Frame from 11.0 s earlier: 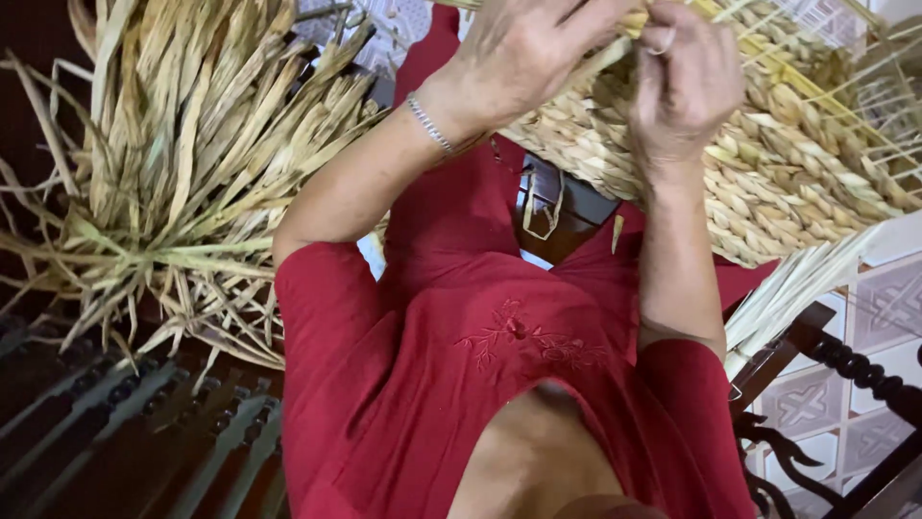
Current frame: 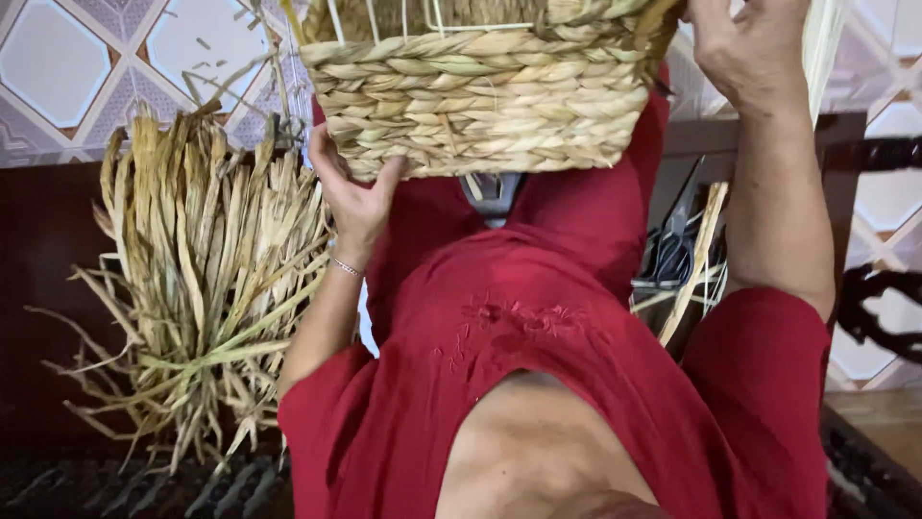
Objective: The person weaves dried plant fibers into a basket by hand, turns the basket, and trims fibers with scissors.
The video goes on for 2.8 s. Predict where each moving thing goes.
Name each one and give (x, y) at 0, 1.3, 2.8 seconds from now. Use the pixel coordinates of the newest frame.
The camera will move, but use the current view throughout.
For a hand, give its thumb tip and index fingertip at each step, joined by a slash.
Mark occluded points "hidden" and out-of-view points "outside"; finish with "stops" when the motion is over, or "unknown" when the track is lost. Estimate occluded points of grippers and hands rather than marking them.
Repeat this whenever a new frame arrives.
woven fiber basket: (483, 84) (471, 108) (464, 109)
left hand: (398, 165)/(324, 126) (598, 121)/(616, 93) (588, 56)/(578, 50)

